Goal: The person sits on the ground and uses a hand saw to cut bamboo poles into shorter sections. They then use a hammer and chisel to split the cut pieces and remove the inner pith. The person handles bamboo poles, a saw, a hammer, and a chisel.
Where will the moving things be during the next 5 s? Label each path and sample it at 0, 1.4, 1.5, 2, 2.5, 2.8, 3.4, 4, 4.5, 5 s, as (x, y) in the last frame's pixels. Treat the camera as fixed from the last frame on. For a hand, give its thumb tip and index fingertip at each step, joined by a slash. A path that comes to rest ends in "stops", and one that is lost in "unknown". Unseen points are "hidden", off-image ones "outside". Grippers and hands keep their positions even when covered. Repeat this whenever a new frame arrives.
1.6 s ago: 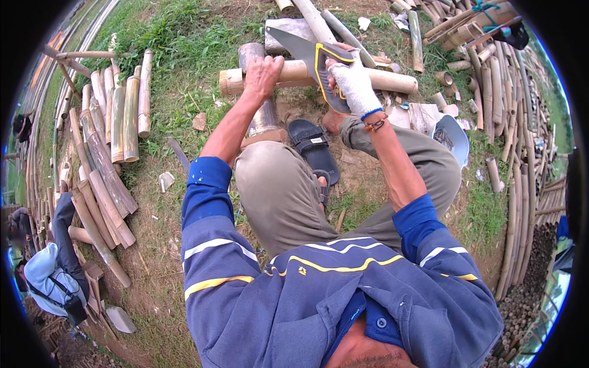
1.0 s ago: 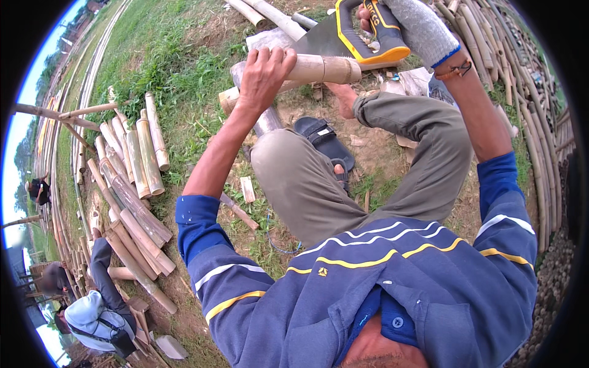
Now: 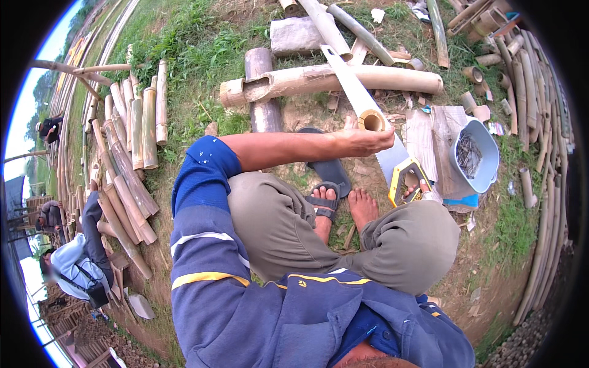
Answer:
hand saw with yellow and black handle: (379, 133) (355, 123) stops
short bamboo tube with a node: (372, 122) (342, 138) (341, 139) (345, 155) (373, 180) (364, 162) (373, 135) (413, 119) hidden hidden
curved half-shell bamboo piece: hidden hidden hidden hidden (304, 148) (295, 138) (302, 142) (298, 139) (299, 148) (246, 190)
left hand: (354, 139)/(368, 140) (334, 163)/(339, 144) (334, 163)/(341, 147) (332, 185)/(337, 178) (307, 164)/(299, 156) (279, 140)/(275, 136) (301, 143)/(300, 133) (293, 133)/(290, 127) (287, 137)/(285, 134) (221, 176)/(233, 173)
right hand: (361, 195)/(360, 190) (344, 148)/(344, 131) (347, 149)/(343, 131) (364, 176)/(348, 150) (355, 195)/(358, 191) (386, 156)/(379, 152) (401, 152)/(400, 140) (456, 116)/(450, 114) (413, 87)/(392, 69) (349, 149)/(335, 153)

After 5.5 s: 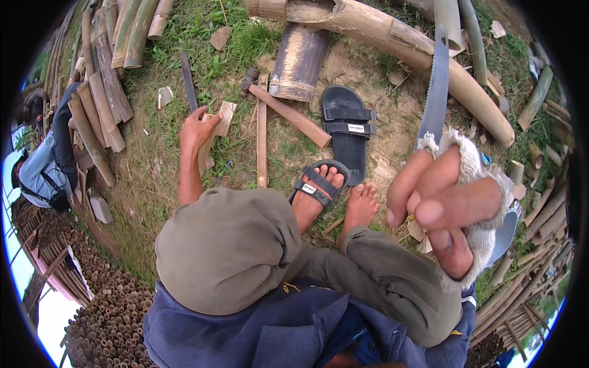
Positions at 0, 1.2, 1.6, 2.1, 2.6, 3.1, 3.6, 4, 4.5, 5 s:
hand saw with yellow and black handle: (433, 115) (433, 115) (433, 115) (433, 115) (433, 115) (433, 115) (433, 115) (433, 115) (445, 163) (462, 224)
curved half-shell bamboo piece: (205, 143) hidden (415, 57) (534, 207) (446, 98) (393, 31) (382, 27) (408, 44) (387, 92) (390, 119)
small flat bamboo offcut: (225, 118) (507, 231) hidden hidden hidden hidden hidden hidden hidden hidden
left hand: (223, 111)/(208, 105) (300, 49)/(303, 43) (472, 53)/(447, 1) (564, 202)/(545, 136) (470, 92)/(449, 63) (424, 43)/(392, 12) (411, 45)/(395, 8) (401, 18)/(399, 3) (372, 104)/(389, 79) (355, 107)/(380, 101)
right hand: (411, 246)/(410, 214) (478, 255)/(485, 232) (485, 315)/(495, 300) (444, 168)/(479, 112) (463, 94)/(482, 76) (415, 147)/(441, 135) (374, 150)/(390, 128) (384, 122)/(406, 101) (457, 153)/(451, 160) (460, 186)/(460, 182)

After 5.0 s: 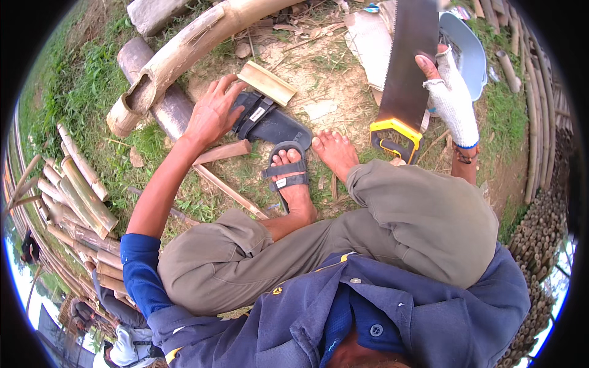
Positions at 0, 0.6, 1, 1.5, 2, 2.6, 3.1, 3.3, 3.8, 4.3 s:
hand saw with yellow and black handle: (410, 74) (409, 137) (463, 142) stops
curved half-shell bamboo piece: (267, 83) (272, 85) (186, 81) (156, 211) (194, 222) (177, 191) (272, 72) outside outside outside
hammer with wooden handle: (219, 153) (219, 153) (219, 153) (206, 164) (222, 159) (309, 66) (332, 52) (346, 44) stops
machete with wooden handle: (175, 213) (175, 213) (175, 213) (175, 213) (175, 213) (124, 163) (338, 2) outside outside outside
left hand: (239, 108)/(245, 84) (277, 100)/(270, 95) (155, 68)/(170, 64) (149, 182)/(143, 193) (190, 203)/(189, 206) (168, 167)/(156, 156) (291, 86)/(271, 45) (288, 13)/outside outside outside
right hand: (372, 51)/(372, 48) (316, 144)/(319, 136) (319, 129)/(310, 115) (246, 171)/(227, 155) (260, 160)/(251, 150) (312, 99)/(311, 71) (302, 42)/(290, 34) (340, 23)/(335, 11) outside (326, 4)/outside

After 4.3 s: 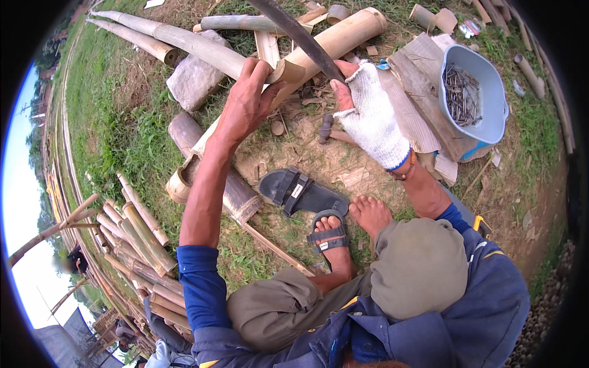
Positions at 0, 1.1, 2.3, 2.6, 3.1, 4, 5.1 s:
curved half-shell bamboo piece: (286, 74) (270, 71) (286, 92) (287, 75) (286, 73) (289, 67) (292, 64)
machete with wooden handle: (311, 48) (299, 67) (308, 66) (308, 54) (303, 51) (303, 53) (304, 47)
left hand: (282, 84)/(271, 71) (285, 68)/(253, 52) (296, 88)/(293, 90) (293, 78)/(292, 82) (266, 71)/(272, 65) (270, 67)/(278, 72) (292, 58)/(301, 70)
right hand: (332, 87)/(334, 67) (334, 105)/(332, 92) (338, 102)/(333, 81) (340, 88)/(334, 70) (334, 88)/(331, 73) (337, 92)/(334, 75) (319, 81)/(317, 76)

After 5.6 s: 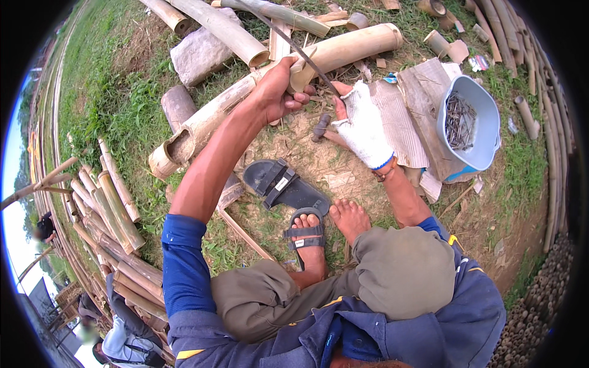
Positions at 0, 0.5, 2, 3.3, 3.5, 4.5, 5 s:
curved half-shell bamboo piece: (302, 72) (295, 65) (242, 153) (187, 137) (188, 134) (186, 135) (191, 134)
machete with wooden handle: (304, 55) (310, 51) (356, 88) stops
left hand: (294, 60)/(311, 73) (284, 59)/(303, 64) (233, 165)/(233, 145) (191, 147)/(175, 125) (192, 147)/(177, 124) (198, 147)/(181, 122) (210, 144)/(184, 122)
right hand: (337, 96)/(337, 80) (332, 93)/(331, 73) (263, 152)/(256, 126) (212, 124)/(195, 102) (217, 124)/(201, 102) (205, 134)/(195, 114) (151, 102)/(149, 83)

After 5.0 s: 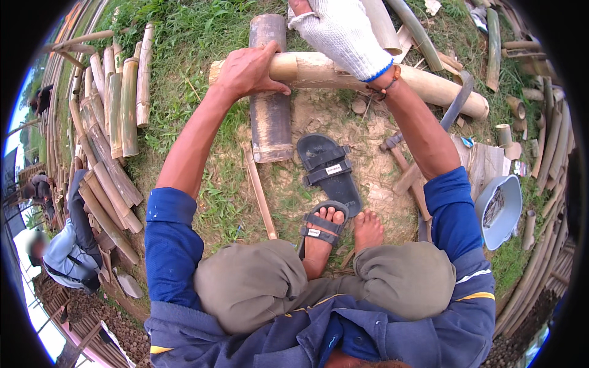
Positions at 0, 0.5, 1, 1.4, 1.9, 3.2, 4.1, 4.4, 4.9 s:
hand saw with yellow and black handle: (423, 230) (423, 230) (423, 230) (423, 230) (421, 281) (500, 366) (290, 125) (283, 145) (275, 94)
curved half-shell bamboo piece: (274, 67) (286, 61) (285, 67) (275, 67) (274, 59) (276, 60) (270, 65) stops
left hand: (288, 89)/(275, 51) (301, 79)/(280, 47) (292, 55)/(281, 46) (287, 46)/(282, 44) (289, 42)/(284, 40) (290, 83)/(284, 49) (290, 63)/(278, 47) (288, 49)/(274, 51) (291, 49)/(278, 52)
right hand: (284, 6)/outside (318, 68)/(316, 53) (478, 250)/(483, 242) (427, 229)/(435, 221) (421, 287)/(426, 290) unknown

